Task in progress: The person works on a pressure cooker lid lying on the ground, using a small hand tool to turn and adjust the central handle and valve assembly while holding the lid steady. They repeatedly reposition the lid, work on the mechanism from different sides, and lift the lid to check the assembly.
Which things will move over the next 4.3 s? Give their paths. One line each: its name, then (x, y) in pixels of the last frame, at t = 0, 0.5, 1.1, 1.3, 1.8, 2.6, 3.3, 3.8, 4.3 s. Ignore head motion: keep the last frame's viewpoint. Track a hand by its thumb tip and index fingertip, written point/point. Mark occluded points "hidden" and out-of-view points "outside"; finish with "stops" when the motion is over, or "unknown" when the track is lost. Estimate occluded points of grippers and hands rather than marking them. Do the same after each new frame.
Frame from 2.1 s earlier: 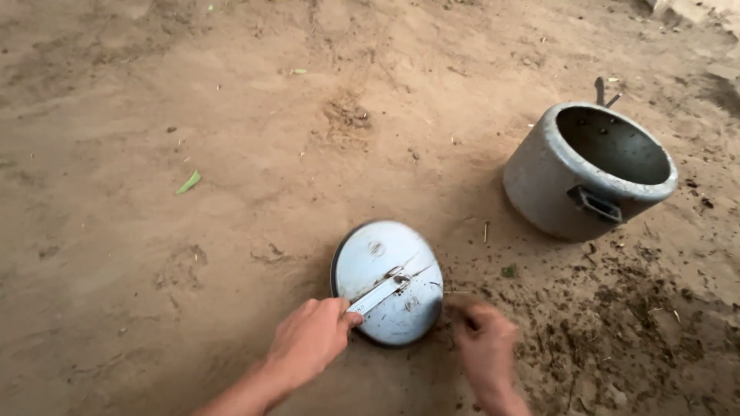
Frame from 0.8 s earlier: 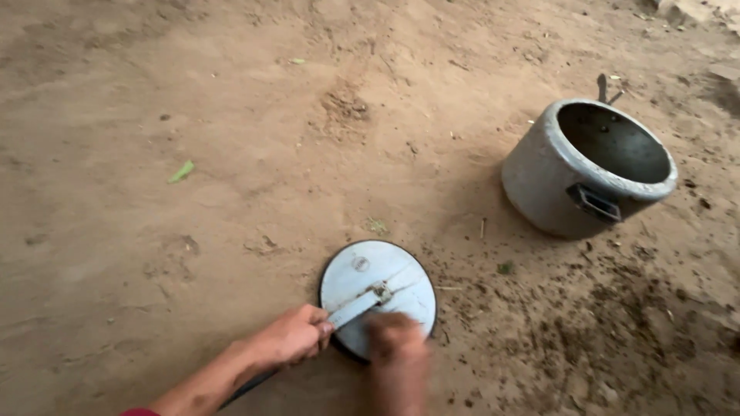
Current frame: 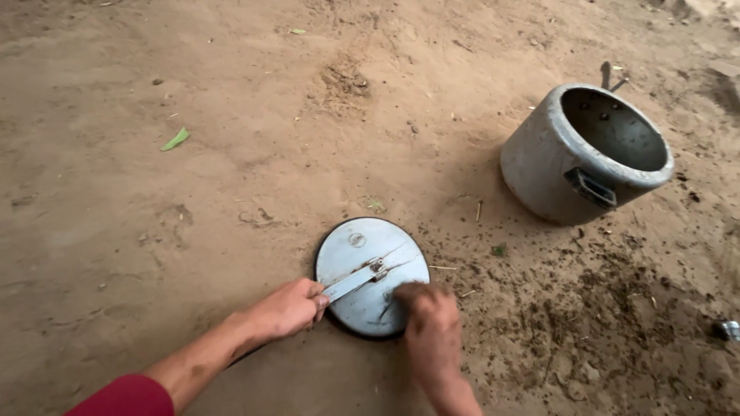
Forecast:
clump of muddy grass: (399, 297) (379, 313) (378, 316) (418, 283) (402, 294) (402, 294) (402, 294) (406, 258) (372, 296)
right hand: (416, 306)/(402, 295) (383, 325)/(376, 299) (392, 316)/(388, 313) (414, 282)/(417, 275) (439, 296)/(435, 273) (424, 288)/(425, 267) (428, 275)/(426, 241) (418, 271)/(406, 245) (373, 323)/(361, 298)

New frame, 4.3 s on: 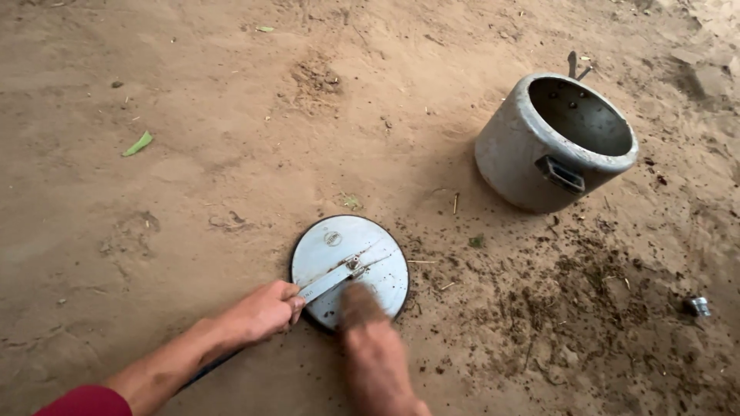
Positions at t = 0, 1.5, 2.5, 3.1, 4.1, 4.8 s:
clump of muddy grass: (353, 295) hidden (473, 323) stops
small thin twig: (422, 262) (422, 262) (401, 303) (394, 324) (383, 331) (399, 322)
left hand: (301, 298)/(292, 318) (307, 289)/(296, 302) (295, 302)/(284, 324) (300, 308)/(291, 329) (306, 309)/(302, 326) (295, 310)/(285, 328)
right hand: (356, 322)/(342, 298) (462, 294)/(456, 269) (407, 308)/(413, 297) (393, 330)/(396, 327) (389, 337)/(394, 335) (408, 328)/(414, 322)

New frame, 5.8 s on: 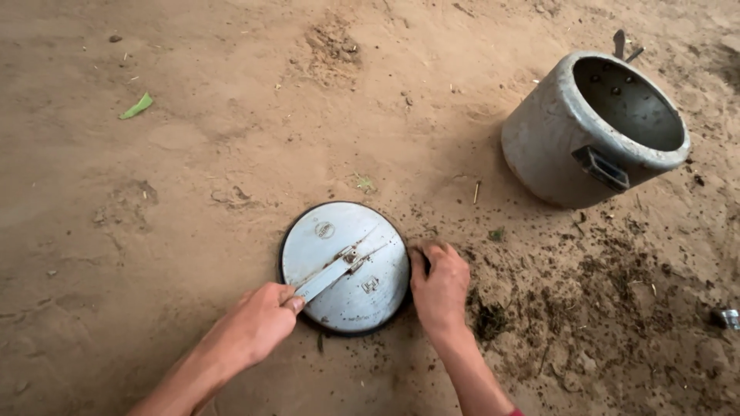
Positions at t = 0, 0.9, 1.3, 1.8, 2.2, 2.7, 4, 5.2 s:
pressure cooker lid with long handle: (345, 267) (317, 290) (318, 290) (317, 291) (318, 292) stops
small thin twig: hidden hidden hidden hidden hidden (389, 275) (352, 250) (345, 279)
left hand: (297, 300)/(280, 319) (290, 321)/(312, 242) (285, 322)/(314, 245) (284, 323)/(317, 246) (285, 325)/(317, 246) (309, 280)/(340, 246) (344, 236)/(336, 240) (244, 271)/(249, 268)
right hand: (418, 253)/(421, 248) (387, 334)/(388, 319) (393, 290)/(397, 282) (395, 280)/(397, 273) (390, 306)/(389, 295) (398, 283)/(393, 270) (361, 265)/(362, 252) (355, 280)/(354, 269)

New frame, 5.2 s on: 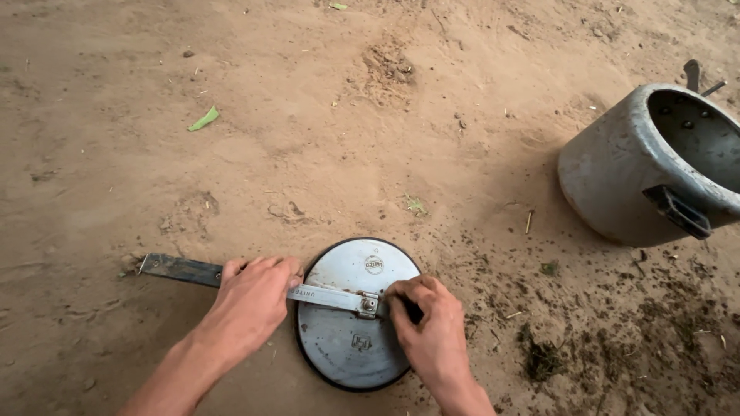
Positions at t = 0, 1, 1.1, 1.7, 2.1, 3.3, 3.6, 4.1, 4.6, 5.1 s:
pressure cooker lid with long handle: (361, 312) (365, 304) (366, 303) (383, 294) (384, 292) (383, 293) (373, 321) (367, 337) (367, 338) (369, 354)
small thin twig: (385, 299) (376, 317) (373, 316) (390, 308) (383, 305) (397, 297) (421, 286) hidden hidden hidden
left hand: (287, 282)/(292, 279) (304, 276)/(301, 287) (308, 276)/(304, 286) (319, 284)/(320, 296) (323, 283)/(324, 294) (330, 285)/(320, 298) (324, 293)/(314, 285) (335, 299)/(331, 299) (335, 302)/(336, 304) (346, 304)/(341, 309)
right hand: (396, 301)/(395, 290) (378, 331)/(383, 321) (375, 331)/(382, 323) (394, 317)/(398, 319) (380, 313)/(386, 316) (404, 303)/(405, 294) (438, 292)/(429, 280) (407, 339)/(398, 325) (396, 330)/(386, 314) (383, 317)/(370, 294)

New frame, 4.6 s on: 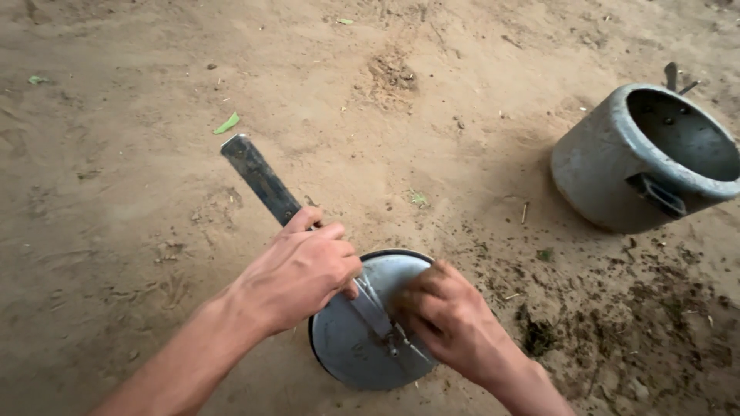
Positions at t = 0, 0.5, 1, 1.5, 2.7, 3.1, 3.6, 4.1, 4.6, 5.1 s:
pressure cooker lid with long handle: (377, 321) (380, 335) (409, 343) (398, 324) (379, 316) (382, 315) (385, 338) stops
small thin twig: hidden hidden hidden hidden (403, 270) (398, 279) (419, 280) (436, 282) (427, 284) (427, 283)
left hand: (347, 289)/(348, 290) (358, 290)/(353, 295) (391, 296)/(372, 226) (409, 324)/(375, 250) (384, 261)/(361, 289) (386, 262)/(370, 290) (397, 283)/(398, 281) (393, 278)/(385, 288) stops
right hand: (404, 313)/(394, 299) (392, 302)/(380, 280) (428, 281)/(426, 276) (443, 275)/(441, 275) (424, 268)/(413, 256) (416, 280)/(404, 265) (420, 304)/(411, 288) (450, 285)/(446, 285) (440, 285)/(439, 279) (439, 286)/(440, 277)

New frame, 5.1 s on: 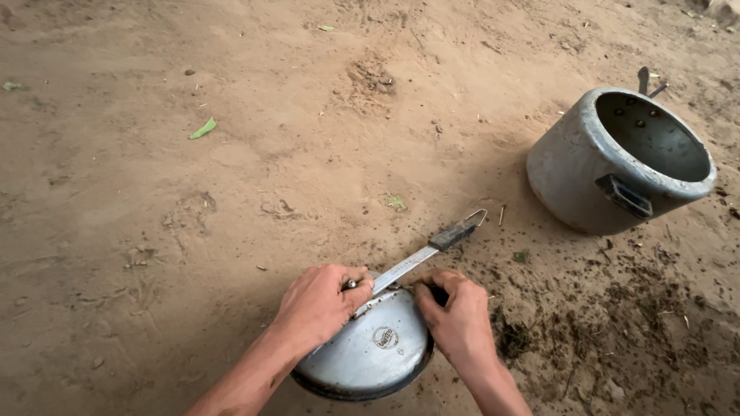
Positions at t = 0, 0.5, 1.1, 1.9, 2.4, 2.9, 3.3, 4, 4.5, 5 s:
pressure cooker lid with long handle: (364, 340) (366, 341) (352, 339) (351, 337) (371, 341) (377, 289) stops
small thin twig: (408, 287) (414, 288) hidden hidden (413, 327) (412, 274) (397, 306) (390, 296) (392, 304) hidden
left hand: (370, 286)/(368, 292) (373, 286)/(373, 283) (376, 282)/(374, 283) (381, 287)/(373, 285) (392, 303)/(375, 278) (376, 280)/(357, 244) (347, 302)/(357, 262) (344, 304)/(357, 264) (345, 305)/(359, 265) (339, 306)/(356, 267)
right hand: (420, 290)/(421, 281) (423, 293)/(423, 286) (378, 320)/(382, 303) (374, 331)/(373, 307) (425, 332)/(425, 321) (429, 275)/(425, 265) (409, 316)/(408, 301) (402, 304)/(402, 293) (401, 309)/(399, 300) (370, 312)/(374, 298)

